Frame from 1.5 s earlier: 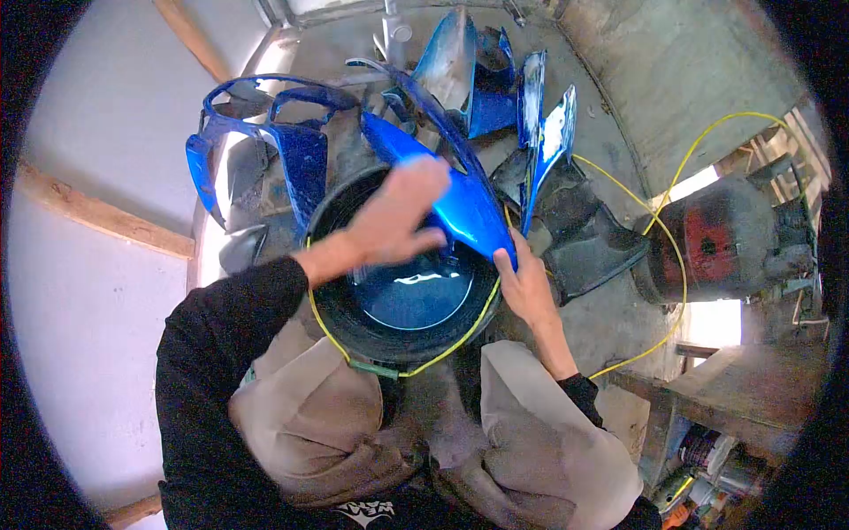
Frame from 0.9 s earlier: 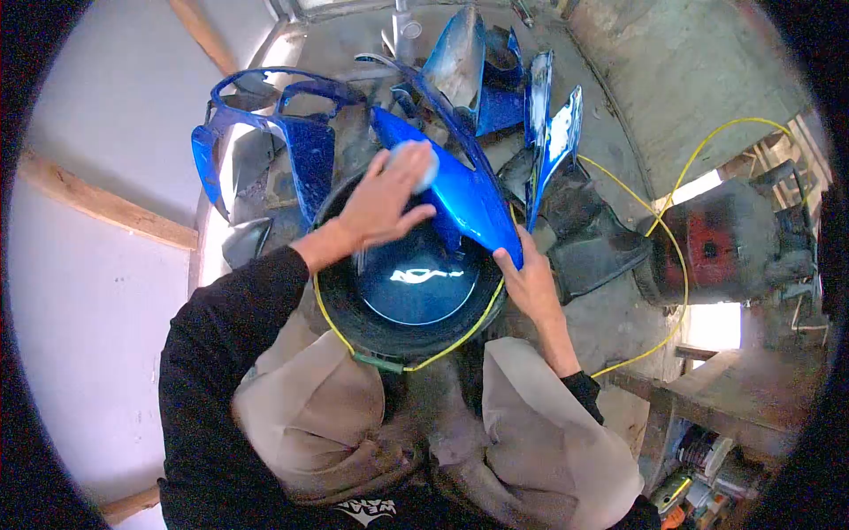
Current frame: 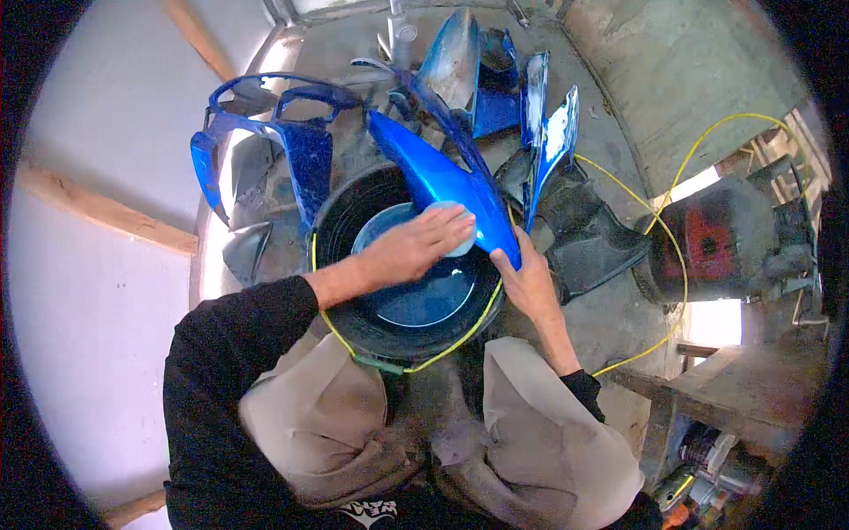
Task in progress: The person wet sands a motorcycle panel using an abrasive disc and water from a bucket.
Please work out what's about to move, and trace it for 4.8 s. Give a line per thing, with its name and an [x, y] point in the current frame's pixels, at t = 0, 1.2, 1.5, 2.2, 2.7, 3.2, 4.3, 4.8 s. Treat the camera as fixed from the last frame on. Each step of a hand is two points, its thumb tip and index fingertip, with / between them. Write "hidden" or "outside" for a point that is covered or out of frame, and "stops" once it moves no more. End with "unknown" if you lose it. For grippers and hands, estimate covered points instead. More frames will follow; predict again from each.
round sanding disc, red with pale blue back: [450, 228] [410, 187] [417, 183] [399, 151] [444, 203] [436, 204] [430, 192] [446, 220]
left hand: [433, 251]/[470, 223] [399, 207]/[418, 171] [411, 214]/[433, 177] [393, 170]/[408, 139] [431, 225]/[460, 196] [418, 223]/[444, 193] [425, 223]/[451, 188] [426, 238]/[462, 211]

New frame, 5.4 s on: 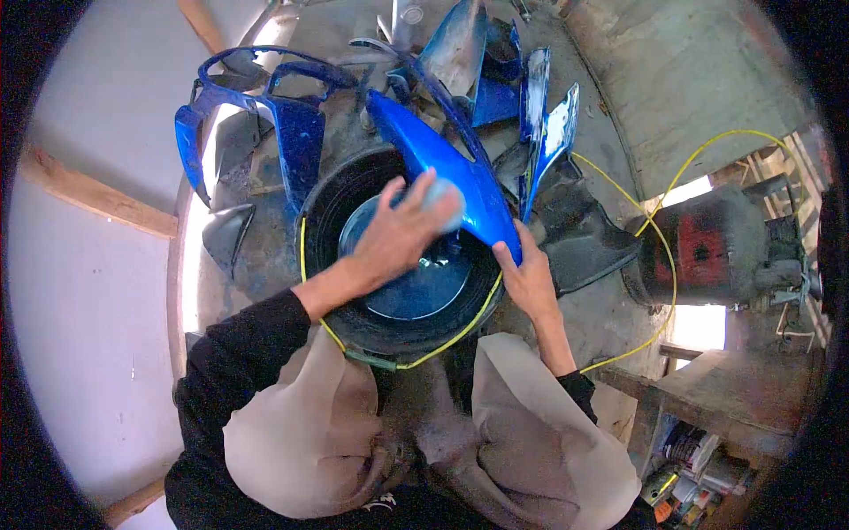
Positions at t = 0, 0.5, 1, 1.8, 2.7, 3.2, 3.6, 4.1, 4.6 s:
round sanding disc, red with pale blue back: [440, 205] [441, 217] [435, 208] [449, 223] [430, 198] [419, 183] [459, 160] [430, 208] [518, 205]
left hand: [422, 225]/[458, 189] [418, 232]/[454, 206] [415, 229]/[451, 197] [423, 241]/[462, 217] [377, 225]/[371, 219] [434, 169]/[439, 162] [463, 154]/[471, 150] [426, 214]/[442, 208] [402, 225]/[392, 233]
right hand: [490, 240]/[517, 216] [491, 239]/[518, 217] [490, 240]/[517, 215] [491, 240]/[517, 216] [486, 240]/[517, 215] [483, 241]/[515, 215] [484, 240]/[517, 215] [501, 226]/[528, 183] [525, 205]/[515, 193]

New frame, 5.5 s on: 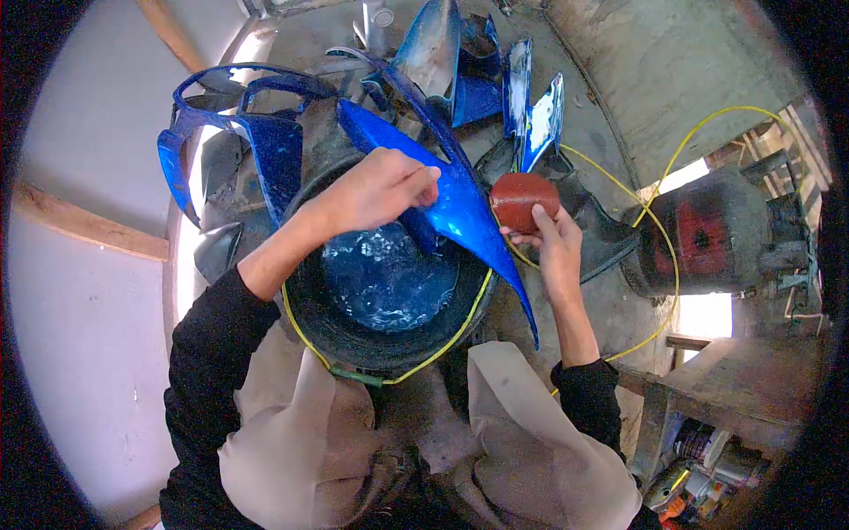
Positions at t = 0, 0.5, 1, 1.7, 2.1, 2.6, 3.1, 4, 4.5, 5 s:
round sanding disc, red with pale blue back: [524, 203] [537, 202] [556, 209] [527, 217] [511, 221] [505, 220] [503, 221] [449, 261] [459, 245] [416, 182]
left hand: [437, 176]/[430, 194] [452, 266]/[472, 220] [485, 292]/[507, 254] [378, 139]/[381, 111] [364, 129]/[368, 107] [381, 122]/[340, 107] [418, 176]/[383, 127] [449, 277]/[457, 252] [441, 255]/[463, 235] [414, 201]/[432, 182]
right hand: [537, 200]/[522, 187] [548, 202]/[536, 188] [569, 213]/[555, 197] [543, 221]/[528, 203] [527, 226]/[515, 209] [523, 225]/[513, 207] [518, 228]/[511, 207] [469, 274]/[463, 253] [473, 256]/[475, 218] [477, 252]/[479, 219]

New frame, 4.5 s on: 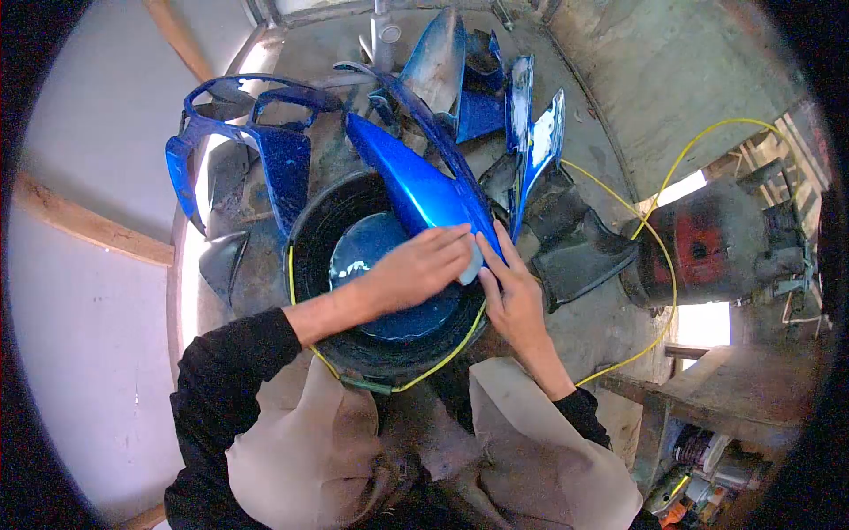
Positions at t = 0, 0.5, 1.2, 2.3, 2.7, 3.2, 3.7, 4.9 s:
round sanding disc, red with pale blue back: [464, 258] [423, 197] [450, 232] [438, 223] [441, 233] [403, 186] [405, 177] [405, 177]
left hand: [447, 267]/[468, 249] [421, 216]/[439, 197] [455, 262]/[465, 239] [437, 237]/[448, 217] [444, 241]/[452, 225] [417, 193]/[419, 183] [425, 188]/[427, 178] [405, 197]/[415, 169]

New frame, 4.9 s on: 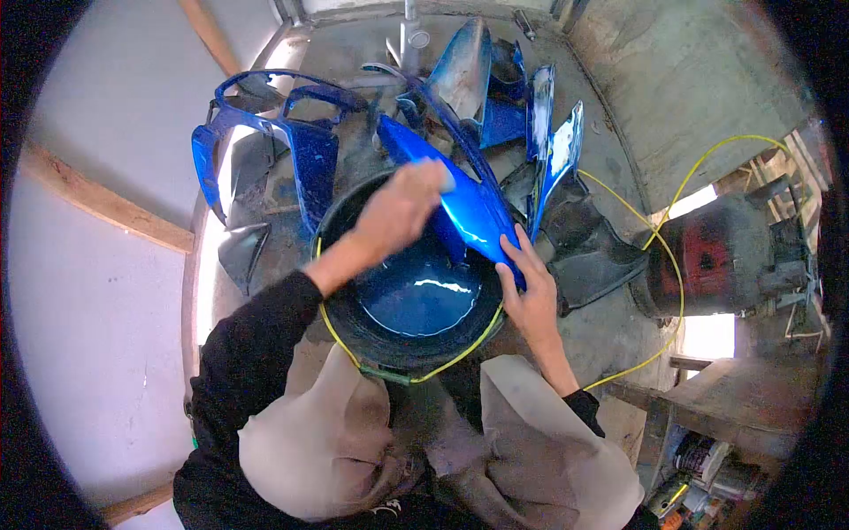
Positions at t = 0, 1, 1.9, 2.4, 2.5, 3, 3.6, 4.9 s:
round sanding disc, red with pale blue back: [435, 178] [415, 170] [457, 206] [421, 162] [427, 166] [444, 188] [458, 207] [441, 166]
left hand: [434, 197]/[445, 171] [417, 194]/[425, 162] [458, 225]/[462, 189] [423, 181]/[423, 150] [427, 183]/[428, 152] [436, 205]/[442, 171] [447, 217]/[455, 181] [437, 185]/[451, 167]

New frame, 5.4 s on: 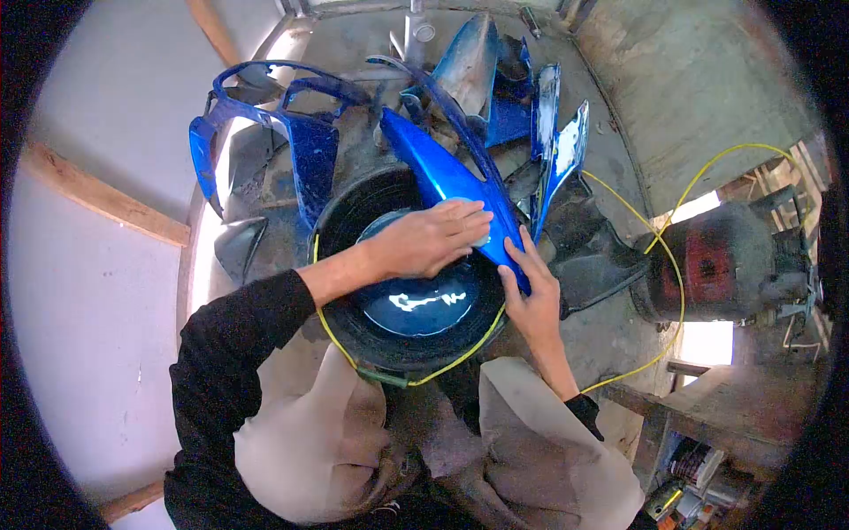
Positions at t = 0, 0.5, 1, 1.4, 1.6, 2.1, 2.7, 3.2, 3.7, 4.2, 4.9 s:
round sanding disc, red with pale blue back: [468, 223] [465, 206] [443, 163] [441, 161] [488, 229] [520, 275] [488, 198] [510, 270] [466, 185] [501, 271] [462, 189]
left hand: [460, 238]/[479, 218] [456, 231]/[476, 211] [443, 191]/[456, 169] [450, 193]/[463, 168] [484, 254]/[500, 225] [507, 295]/[534, 269] [503, 263]/[521, 206] [503, 311]/[529, 244] [478, 224]/[480, 161] [492, 314]/[528, 258] [476, 230]/[475, 169]
right hand: [502, 264]/[507, 238] [501, 265]/[506, 239] [503, 267]/[527, 229] [512, 274]/[533, 236] [529, 293]/[537, 262] [538, 313]/[540, 281] stops

